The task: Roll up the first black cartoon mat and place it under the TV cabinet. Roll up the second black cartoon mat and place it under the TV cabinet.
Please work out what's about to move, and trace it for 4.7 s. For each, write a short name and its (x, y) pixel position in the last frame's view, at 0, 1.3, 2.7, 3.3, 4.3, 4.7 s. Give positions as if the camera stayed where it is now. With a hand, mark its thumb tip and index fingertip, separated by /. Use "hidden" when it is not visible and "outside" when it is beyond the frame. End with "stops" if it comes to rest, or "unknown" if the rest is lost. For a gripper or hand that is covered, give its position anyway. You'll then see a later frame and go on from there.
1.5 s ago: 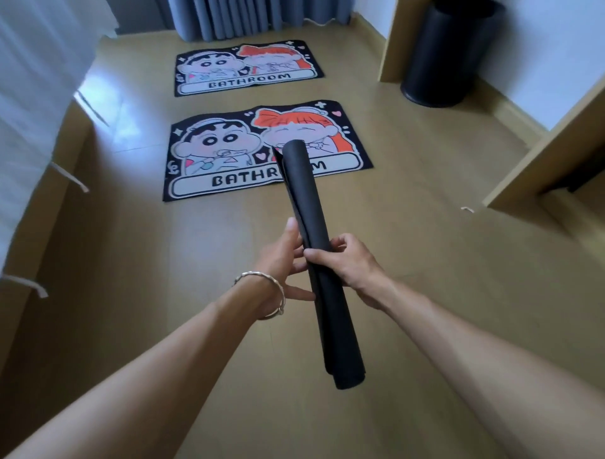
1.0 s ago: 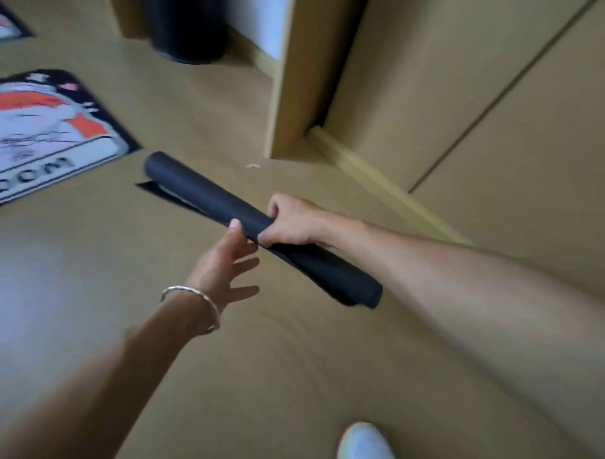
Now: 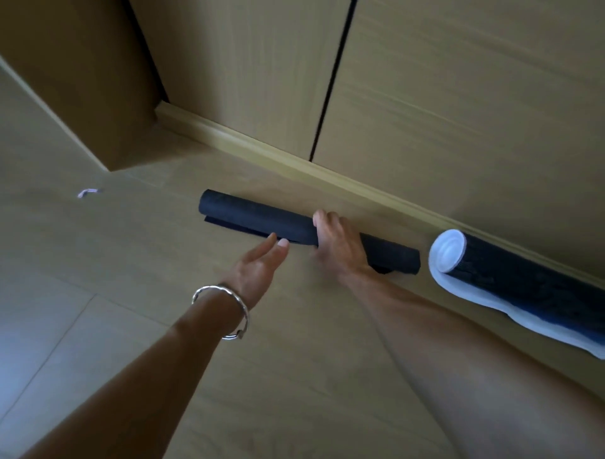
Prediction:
black cartoon bathroom mat: (308, 231) (317, 203) hidden hidden hidden hidden
left hand: (293, 234)/(281, 227) (120, 399)/(83, 361) outside outside outside outside
right hand: (320, 244)/(315, 227) (126, 339)/(105, 284) outside outside outside outside

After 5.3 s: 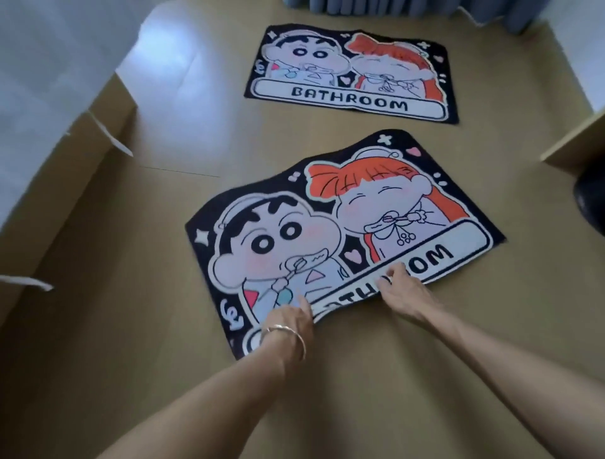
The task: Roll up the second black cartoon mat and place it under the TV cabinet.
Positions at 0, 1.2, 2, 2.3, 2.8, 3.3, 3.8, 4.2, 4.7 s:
black cartoon bathroom mat: (340, 238) (228, 253) (311, 240) (312, 240) (311, 240) (310, 235) (310, 232) (310, 232) (303, 237)
left hand: (295, 311)/(296, 295) (222, 373)/(277, 333) (266, 384)/(281, 365) (291, 348)/(294, 339) (271, 377)/(273, 379) (285, 345)/(287, 345) (266, 371)/(272, 367) (285, 336)/(292, 327) (276, 370)/(285, 359)
right hand: (379, 276)/(386, 272) (325, 312)/(325, 321) (327, 377)/(329, 359) (346, 354)/(340, 354) (358, 360)/(353, 369) (345, 347)/(340, 344) (371, 365)/(357, 357) (354, 340)/(343, 332) (359, 368)/(362, 354)

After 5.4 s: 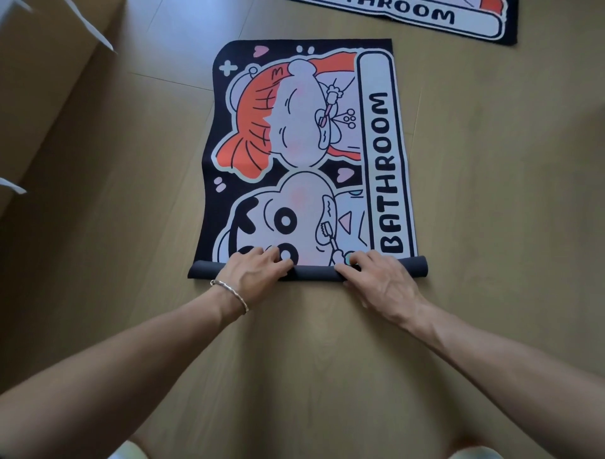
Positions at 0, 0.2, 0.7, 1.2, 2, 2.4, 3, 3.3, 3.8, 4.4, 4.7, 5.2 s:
black cartoon bathroom mat: (306, 166) (306, 166) (307, 164) (308, 158) (307, 140) (307, 140) (306, 142) (305, 141) (294, 224) (292, 216) (290, 207) (287, 189)
left hand: (281, 262)/(285, 255) (275, 272)/(283, 258) (260, 284)/(283, 253) (285, 258)/(283, 222) (276, 206)/(271, 182) (265, 204)/(270, 180) (278, 207)/(273, 191) (265, 230)/(279, 216) (260, 333)/(285, 308) (260, 341)/(281, 308) (290, 330)/(285, 290) (288, 260)/(279, 220)
right hand: (357, 293)/(350, 277) (375, 294)/(349, 269) (357, 285)/(348, 262) (330, 253)/(335, 219) (331, 200)/(340, 171) (332, 198)/(340, 170) (334, 248)/(334, 232) (336, 230)/(324, 216) (346, 351)/(338, 335) (298, 340)/(315, 307) (291, 293)/(307, 270) (290, 260)/(299, 223)

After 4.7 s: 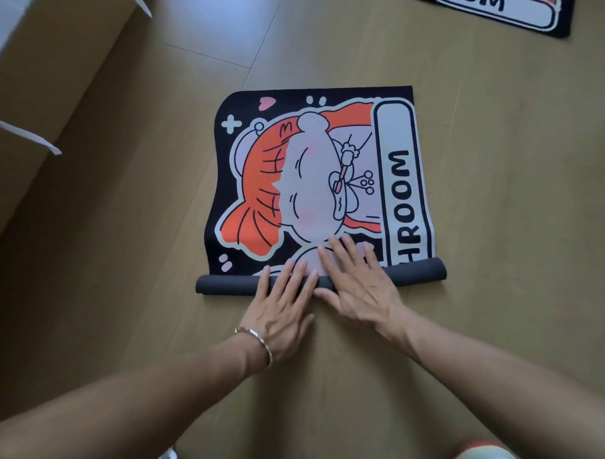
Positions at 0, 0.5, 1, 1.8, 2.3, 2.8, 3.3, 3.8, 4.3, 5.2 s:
black cartoon bathroom mat: (319, 191) (317, 171) (315, 156) (314, 192) (322, 244) (322, 242) (322, 240) (320, 233) (320, 223) (314, 193)
left hand: (310, 314)/(306, 275) (313, 244)/(306, 203) (312, 233)/(306, 183) (304, 256)/(304, 236) (309, 326)/(298, 302) (295, 322)/(299, 282) (293, 295)/(315, 253) (305, 278)/(317, 246) (287, 277)/(295, 244) (295, 225)/(301, 183)
right hand: (314, 277)/(328, 257) (315, 244)/(325, 209) (329, 227)/(336, 197) (332, 255)/(330, 222) (342, 308)/(352, 275) (339, 305)/(336, 283) (337, 288)/(333, 270) (327, 293)/(330, 262) (315, 245)/(317, 218) (311, 221)/(316, 177)

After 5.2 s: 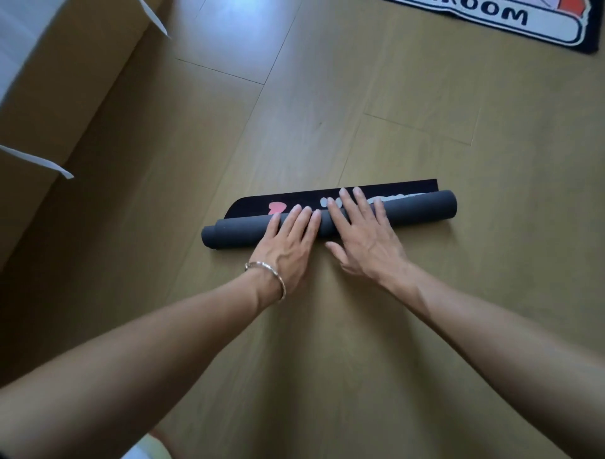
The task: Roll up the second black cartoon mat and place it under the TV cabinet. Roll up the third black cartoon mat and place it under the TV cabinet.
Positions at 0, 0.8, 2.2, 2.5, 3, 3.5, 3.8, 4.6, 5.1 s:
black cartoon bathroom mat: (329, 218) (326, 203) outside outside outside outside outside stops
left hand: (308, 249)/(315, 205) (323, 218)/(309, 176) outside outside outside outside outside (519, 274)/(511, 227) (468, 175)/(473, 153)
right hand: (325, 244)/(330, 198) (332, 232)/(332, 190) outside outside outside outside outside (558, 219)/(564, 186) (549, 233)/(561, 189)

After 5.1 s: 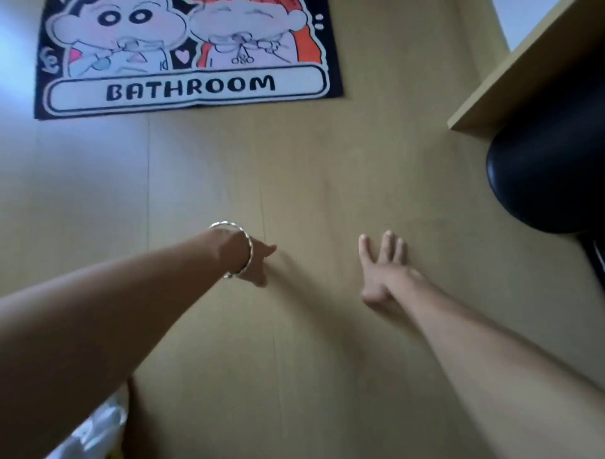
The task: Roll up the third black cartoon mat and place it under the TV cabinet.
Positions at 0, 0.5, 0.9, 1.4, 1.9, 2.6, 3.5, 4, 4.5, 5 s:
black cartoon bathroom mat: (187, 49) (187, 49) (187, 49) (187, 49) (187, 49) (207, 59) (208, 81) (152, 79) (136, 68) (167, 85)
left hand: (264, 281)/(274, 239) (204, 199)/(257, 149) (204, 194)/(251, 140) (208, 188)/(255, 147) (161, 160)/(172, 139) (164, 132)/(155, 132) (134, 172)/(129, 185) (223, 165)/(233, 152) (122, 182)/(122, 172) (187, 221)/(201, 212)
right hand: (367, 290)/(366, 236) (309, 204)/(320, 191) (236, 103)/(249, 106) (258, 121)/(263, 127) (189, 110)/(195, 88) (217, 106)/(220, 110) (219, 124)/(231, 128) (207, 113)/(208, 95) (197, 185)/(186, 173) (227, 203)/(227, 186)

